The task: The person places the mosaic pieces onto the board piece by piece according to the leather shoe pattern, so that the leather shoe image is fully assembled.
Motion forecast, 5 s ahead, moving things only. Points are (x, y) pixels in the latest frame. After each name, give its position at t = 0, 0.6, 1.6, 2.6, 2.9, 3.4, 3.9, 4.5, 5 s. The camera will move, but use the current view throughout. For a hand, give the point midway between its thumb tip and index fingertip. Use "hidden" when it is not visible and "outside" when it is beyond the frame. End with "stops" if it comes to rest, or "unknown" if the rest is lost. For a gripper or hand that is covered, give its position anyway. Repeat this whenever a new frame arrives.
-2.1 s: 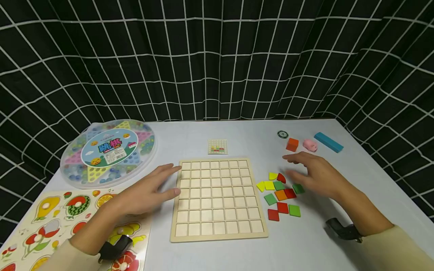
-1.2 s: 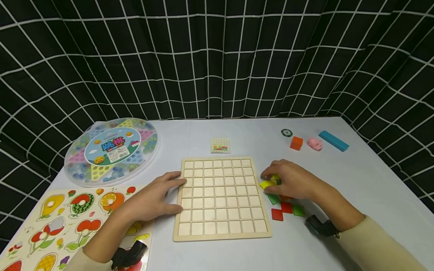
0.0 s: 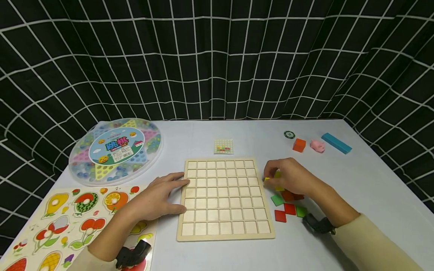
yellow quarter-circle tile: (267, 180) (247, 170) (204, 190) stops
yellow quarter-circle tile: (278, 175) (278, 175) (278, 175) (278, 175) (278, 175) (278, 175) (278, 177) (267, 170) (235, 182)
right hand: (268, 182) (250, 170) (209, 189) (211, 189) (230, 182) (265, 173) (280, 177) (269, 170) (239, 181)

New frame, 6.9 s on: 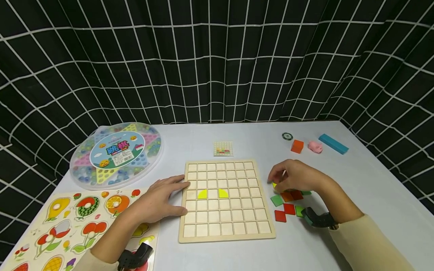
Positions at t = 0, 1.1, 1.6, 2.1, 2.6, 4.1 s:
yellow square tile: (275, 185) (239, 183) (213, 201) stops
right hand: (275, 187) (242, 182) (218, 199) (216, 204) (222, 196) (288, 197)

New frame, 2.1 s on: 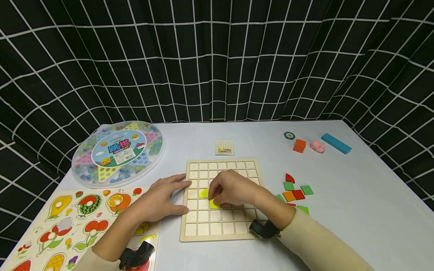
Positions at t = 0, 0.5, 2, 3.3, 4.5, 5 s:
orange square tile: (289, 196) hidden (289, 194) (211, 194) (203, 203) (203, 203)
right hand: (218, 203) (223, 195) (290, 197) (213, 193) (211, 194) (239, 183)

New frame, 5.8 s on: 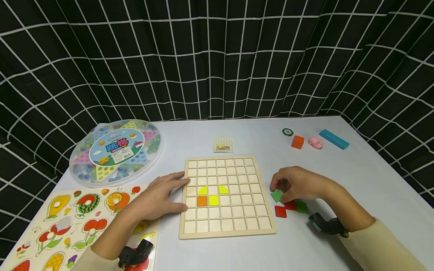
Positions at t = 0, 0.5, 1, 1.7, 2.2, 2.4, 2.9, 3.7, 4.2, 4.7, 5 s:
green square tile: (277, 195) (269, 190) (228, 189) (202, 210) stops
red square tile: (281, 212) (281, 212) (281, 212) (281, 212) (281, 212) (281, 212) (281, 212) (279, 210) (274, 204) (229, 201) (213, 212)
right hand: (279, 198) (271, 190) (232, 188) (205, 211) (205, 214) (206, 214) (237, 197) (280, 213) (277, 206) (234, 201) (216, 210)

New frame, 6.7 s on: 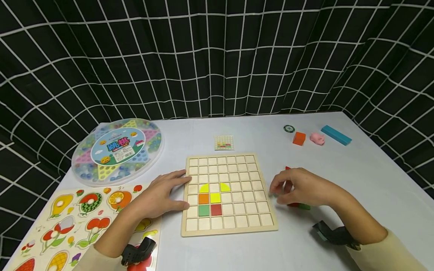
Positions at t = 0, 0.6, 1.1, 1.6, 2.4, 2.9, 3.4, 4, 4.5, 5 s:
red square tile: (293, 205) (289, 201) (271, 192) (232, 202) (228, 209) stops
light green square tile: (304, 206) (304, 206) (304, 206) (304, 206) (304, 206) (304, 206) (304, 206) (301, 202) (301, 201) (260, 190)
right hand: (278, 200) (294, 203) (275, 193) (236, 201) (233, 208) (240, 202) (271, 193) (303, 203) (302, 204) (264, 189)

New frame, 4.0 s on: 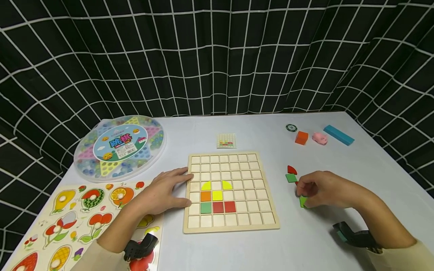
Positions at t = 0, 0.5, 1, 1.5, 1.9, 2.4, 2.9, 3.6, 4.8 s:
light green square tile: (303, 201) (303, 201) (263, 189) (243, 201) (241, 207) stops
green square tile: (291, 178) (291, 178) (291, 178) (291, 178) (291, 178) hidden hidden (290, 177) (252, 206)
right hand: (305, 202) (305, 203) (266, 188) (247, 200) (243, 204) (252, 195) (282, 180) (292, 180) (257, 203)

